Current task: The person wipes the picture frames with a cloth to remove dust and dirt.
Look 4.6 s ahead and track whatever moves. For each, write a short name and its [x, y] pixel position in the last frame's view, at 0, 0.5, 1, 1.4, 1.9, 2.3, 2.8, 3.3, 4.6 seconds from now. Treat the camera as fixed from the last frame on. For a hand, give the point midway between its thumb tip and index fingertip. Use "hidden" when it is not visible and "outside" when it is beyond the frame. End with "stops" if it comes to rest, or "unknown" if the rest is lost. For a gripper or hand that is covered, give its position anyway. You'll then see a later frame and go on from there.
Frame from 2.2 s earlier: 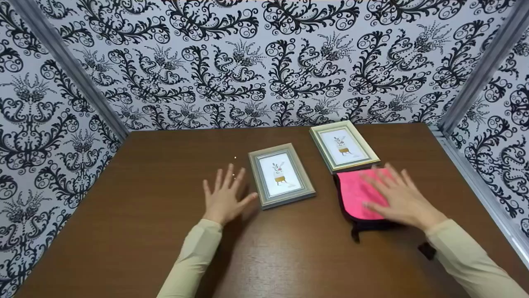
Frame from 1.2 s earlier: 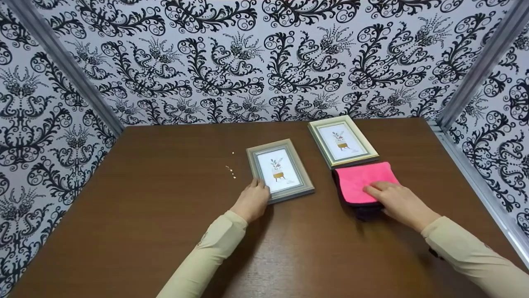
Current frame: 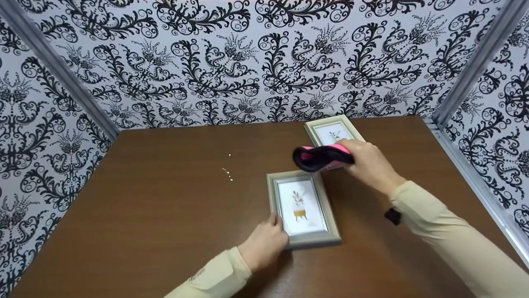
grey-beige picture frame: [303, 208] [309, 219] stops
pink cloth with black trim: [323, 156] [297, 170] [299, 170] [268, 179] [278, 175] [304, 169] [271, 176] [271, 187] [269, 193]
left hand: [281, 242] [287, 254] stops
right hand: [336, 159] [309, 173] [303, 184] [271, 192] [286, 186] [312, 184] [276, 190] [283, 200] [275, 209]

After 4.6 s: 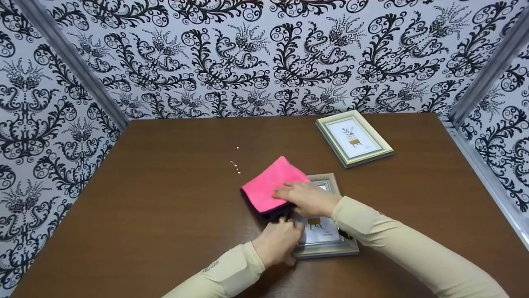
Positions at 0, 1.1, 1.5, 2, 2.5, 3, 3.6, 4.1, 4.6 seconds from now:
pink cloth with black trim: [277, 187] [325, 179] [332, 206] [338, 212] [327, 179] [339, 212] [346, 229] [351, 211] [334, 168]
right hand: [283, 203] [337, 192] [348, 219] [345, 223] [333, 188] [344, 225] [357, 251] [355, 227] [329, 174]

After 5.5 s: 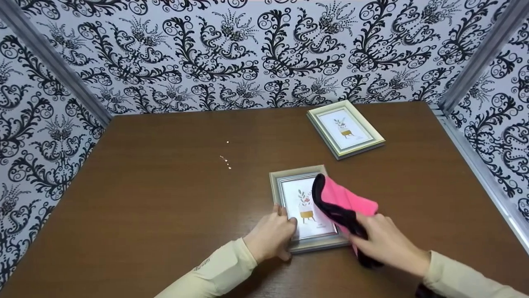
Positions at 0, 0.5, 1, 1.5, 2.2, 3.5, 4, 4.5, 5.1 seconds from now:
pink cloth with black trim: [343, 207] [329, 171] [324, 165] [303, 172] [298, 179] [291, 189] [320, 193] stops
left hand: [290, 244] [290, 244] [290, 245] [289, 246] [290, 246] [289, 251] [289, 247] [275, 186] [277, 175]
right hand: [351, 233] [332, 190] [323, 185] [301, 192] [311, 198] [304, 208] [326, 210] [323, 210] [314, 209]

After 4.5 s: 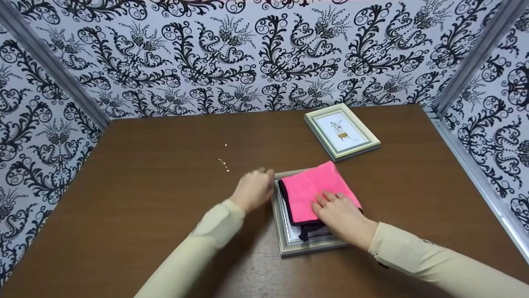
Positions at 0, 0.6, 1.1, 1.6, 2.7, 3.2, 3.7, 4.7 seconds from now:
pink cloth with black trim: [318, 195] [317, 193] [291, 204] [301, 211] [298, 209] [302, 230] [333, 224] [309, 237]
left hand: [273, 187] [275, 177] stops
right hand: [321, 211] [312, 210] [295, 225] [310, 228] [300, 229] [315, 244] [332, 237] [321, 252]

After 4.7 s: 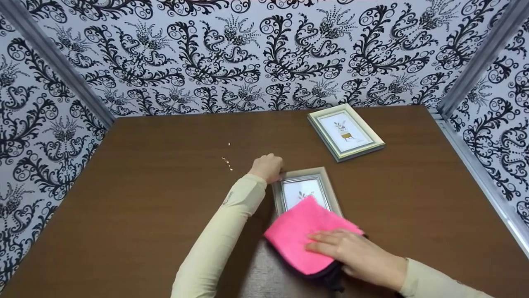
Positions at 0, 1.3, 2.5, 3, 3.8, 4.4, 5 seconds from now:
pink cloth with black trim: [312, 237] [295, 267] [304, 263] [306, 241] [285, 194] [299, 246] [294, 218]
left hand: [281, 178] [282, 179] [281, 177] [282, 178] [280, 172] [282, 178] [266, 197]
right hand: [323, 252] outside [312, 275] [313, 249] [288, 207] [305, 255] [299, 231]

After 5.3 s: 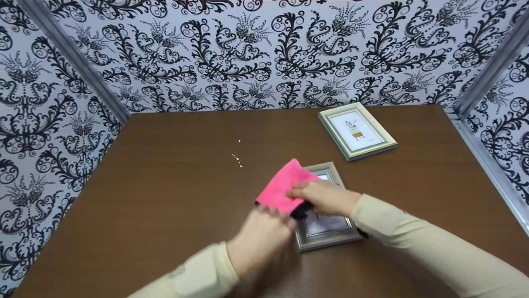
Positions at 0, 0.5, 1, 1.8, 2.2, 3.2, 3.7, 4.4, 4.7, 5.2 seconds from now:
grey-beige picture frame: [322, 204] [322, 203] [318, 204] [306, 206] [306, 207] [306, 207] [307, 207] [306, 207] [305, 207] [300, 197]
pink cloth with black trim: [289, 190] [285, 180] [289, 204] [290, 159] [273, 184] [287, 162] [266, 200] [295, 157] [310, 175] [359, 186]
left hand: [286, 227] [318, 252] [321, 251] [293, 234] [293, 232] [292, 233] [293, 234] [290, 233] [290, 234] [288, 229]
right hand: [299, 201] [294, 194] [298, 219] [293, 169] [283, 196] [288, 174] [274, 207] [300, 167] [321, 181] [374, 191]

